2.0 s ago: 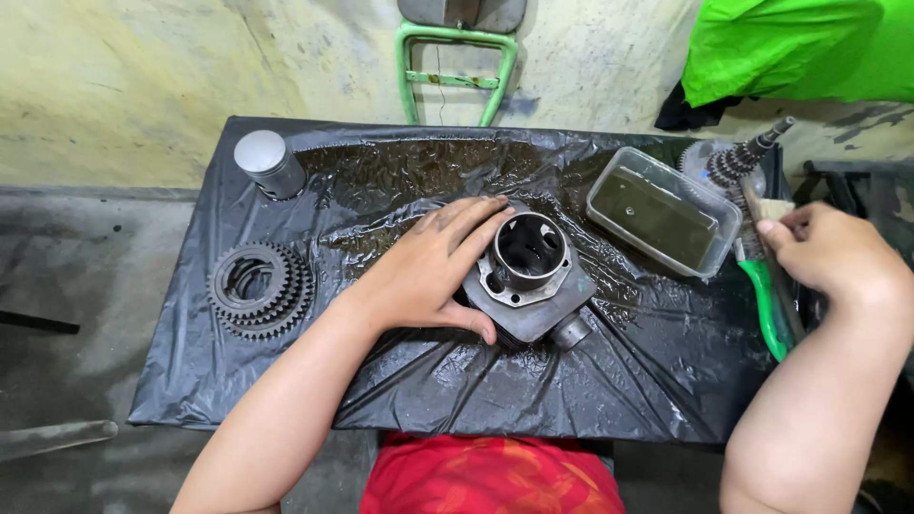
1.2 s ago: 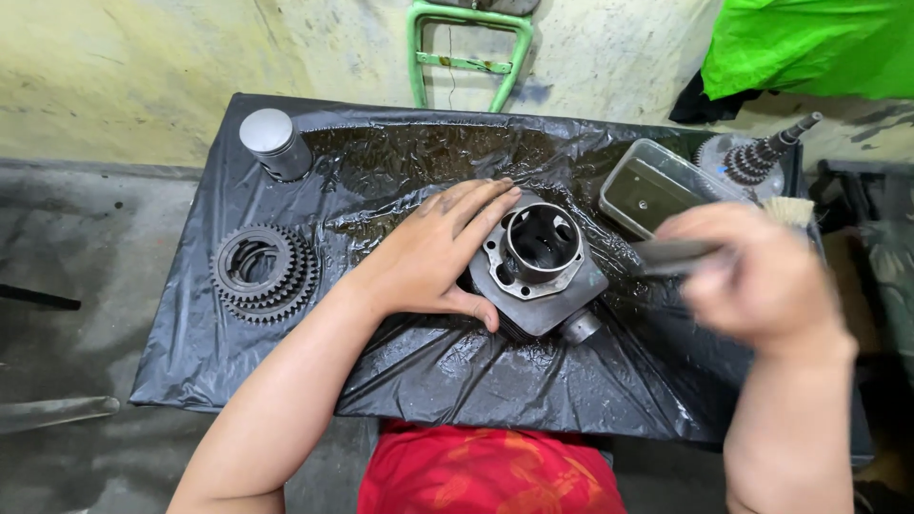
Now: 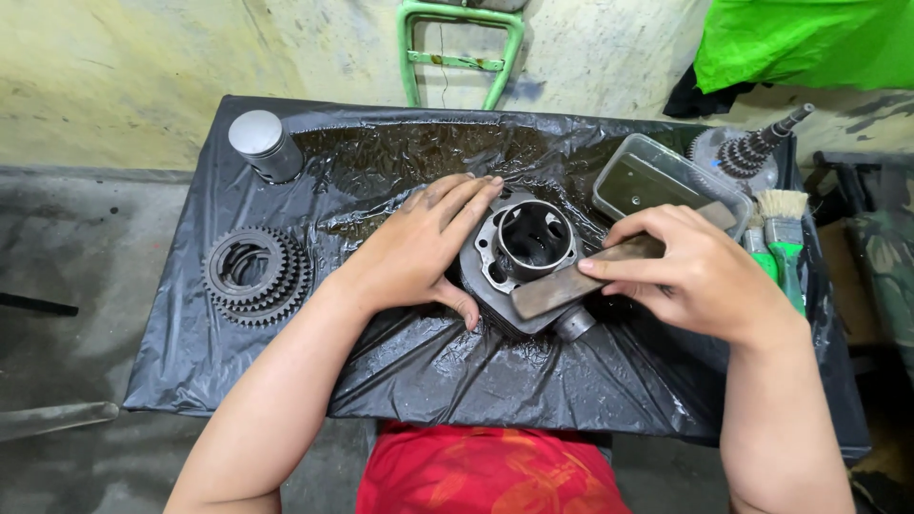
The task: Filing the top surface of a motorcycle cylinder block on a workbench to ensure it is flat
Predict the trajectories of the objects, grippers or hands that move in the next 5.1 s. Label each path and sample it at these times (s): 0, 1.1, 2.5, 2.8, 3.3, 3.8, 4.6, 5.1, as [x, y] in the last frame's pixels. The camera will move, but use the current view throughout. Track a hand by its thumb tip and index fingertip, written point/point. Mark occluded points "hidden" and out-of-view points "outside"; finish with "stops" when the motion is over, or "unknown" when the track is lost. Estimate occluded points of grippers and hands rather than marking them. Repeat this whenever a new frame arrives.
wooden-handled wire brush: [621, 260] [583, 276] [610, 263] [601, 273] [599, 275] [622, 264] [609, 254] [601, 255]
metal motorcycle cylinder block: [531, 267] [529, 266] [531, 265] [529, 266] [530, 266] [529, 264] [504, 251] [508, 250]
left hand: [478, 334]/[495, 184] [476, 331]/[491, 184] [489, 331]/[510, 202] [492, 329]/[513, 207] [490, 325]/[499, 268] [496, 326]/[497, 273] [441, 234]/[470, 234] [449, 233]/[468, 230]
right hand: [614, 284]/[583, 267] [586, 299]/[579, 267] [603, 249]/[618, 232] [594, 258]/[605, 239] [591, 260]/[632, 254] [616, 249]/[658, 243] [609, 237]/[646, 237] [602, 239]/[639, 237]

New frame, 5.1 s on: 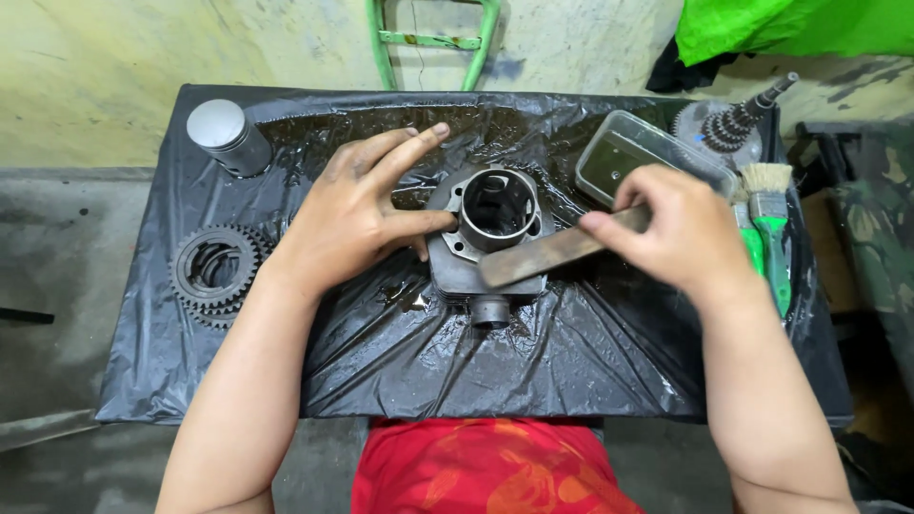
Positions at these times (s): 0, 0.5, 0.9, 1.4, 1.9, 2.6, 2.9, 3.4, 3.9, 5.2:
wooden-handled wire brush: [588, 237] [583, 240] [597, 231] [561, 252] [558, 235] [557, 232] [598, 206] [590, 208] [585, 216] [604, 201]
left hand: [430, 222]/[449, 218] [432, 233]/[449, 217] [434, 238]/[451, 211] [433, 283]/[446, 167] [434, 260]/[447, 164] [448, 256]/[459, 171] [453, 255]/[459, 170] [455, 253]/[461, 170] [455, 253]/[461, 172] [459, 243]/[461, 169]
right hand: [589, 221]/[627, 216] [588, 217]/[612, 209] [603, 208]/[644, 178] [589, 247]/[607, 188] [586, 221]/[646, 124] [587, 192]/[592, 165] [636, 161]/[642, 135] [628, 168]/[639, 140] [623, 177]/[639, 147] [627, 160]/[712, 106]

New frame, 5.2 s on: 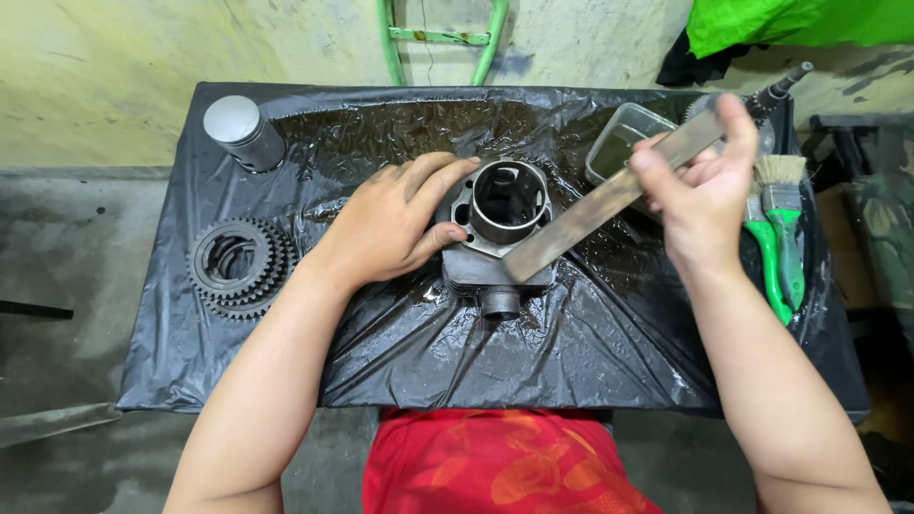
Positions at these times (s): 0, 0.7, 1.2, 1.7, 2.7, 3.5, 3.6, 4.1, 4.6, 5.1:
wooden-handled wire brush: [614, 196] [571, 227] [573, 236] [572, 239] [576, 237] [597, 223] [584, 230] [572, 242] [567, 255] [552, 259]
right hand: [638, 155]/[724, 100] [595, 191]/[631, 164] [596, 202]/[627, 196] [593, 208]/[609, 207] [601, 235]/[598, 190] [619, 197]/[625, 195] [608, 207]/[607, 200] [593, 221]/[616, 201] [582, 222]/[603, 213] [566, 229]/[588, 222]

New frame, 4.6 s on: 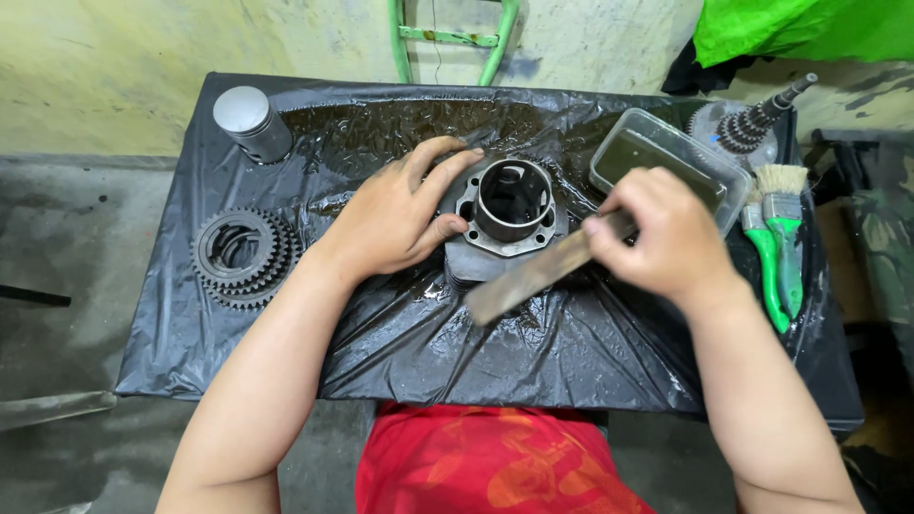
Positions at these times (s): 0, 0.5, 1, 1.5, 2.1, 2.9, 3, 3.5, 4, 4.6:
wooden-handled wire brush: [571, 254] [556, 257] [562, 256] [561, 252] [593, 229] [563, 248] [591, 228] [598, 225] [606, 221] [573, 242]
right hand: [587, 221]/[608, 213] [571, 228]/[593, 221] [580, 230]/[601, 228] [581, 227]/[597, 221] [611, 202]/[627, 196] [580, 224]/[597, 216] [606, 201]/[624, 197] [617, 198]/[635, 189] [629, 195]/[650, 184] [584, 220]/[603, 211]

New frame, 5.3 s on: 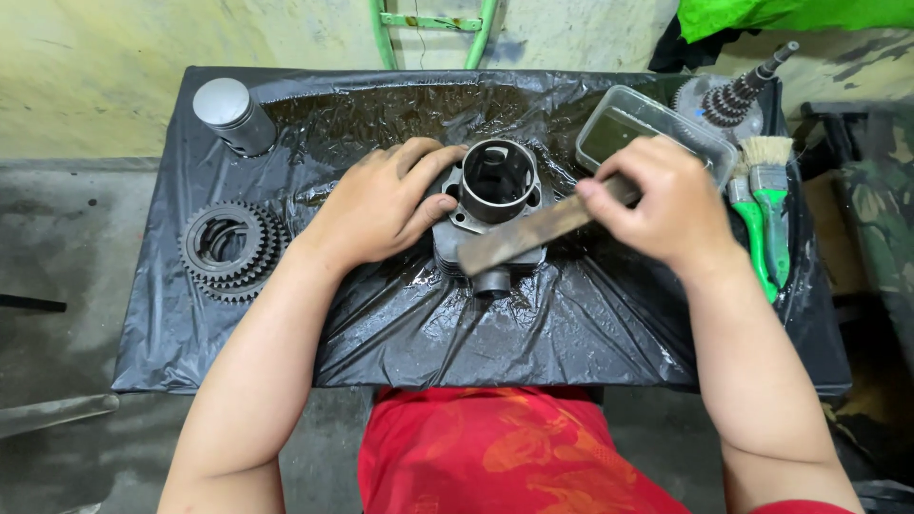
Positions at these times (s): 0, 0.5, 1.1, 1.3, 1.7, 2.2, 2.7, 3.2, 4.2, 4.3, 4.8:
wooden-handled wire brush: [567, 216] [581, 204] [583, 206] [542, 236] [527, 247] [541, 241] [550, 235] [553, 233] [576, 211] [587, 201] [579, 210]
right hand: [583, 185]/[600, 184] [597, 173]/[619, 170] [591, 177]/[610, 174] [555, 206]/[576, 200] [542, 217]/[564, 215] [552, 213]/[567, 208] [561, 203]/[575, 198] [563, 202]/[577, 195] [583, 184]/[612, 173] [596, 173]/[626, 166] [588, 180]/[616, 172]

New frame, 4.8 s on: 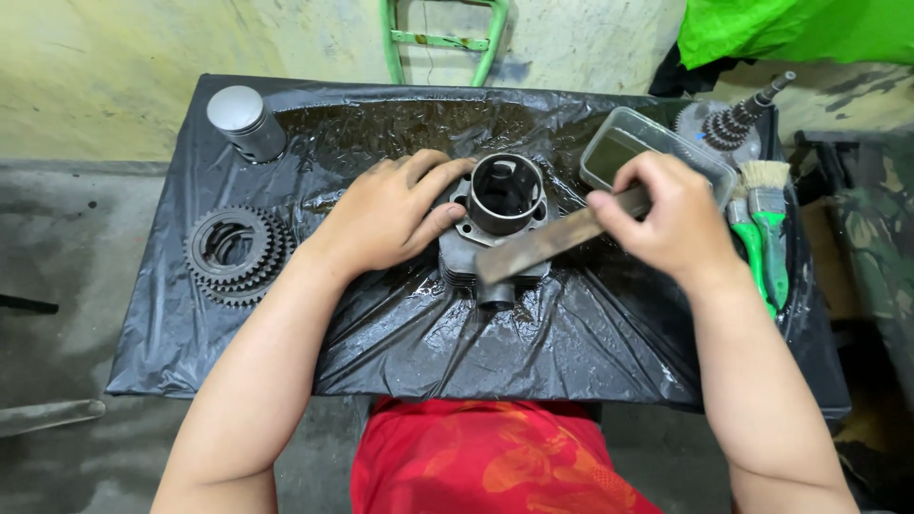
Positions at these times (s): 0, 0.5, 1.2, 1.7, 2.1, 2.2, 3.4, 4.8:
wooden-handled wire brush: [583, 226] [570, 235] [548, 252] [559, 239] [551, 245] [573, 229] [573, 228] [575, 214]
right hand: [592, 197]/[619, 190] [578, 207]/[603, 199] [561, 222]/[584, 210] [570, 209]/[594, 203] [557, 226]/[591, 210] [580, 209]/[615, 197] [574, 214]/[597, 203] [619, 158]/[628, 141]

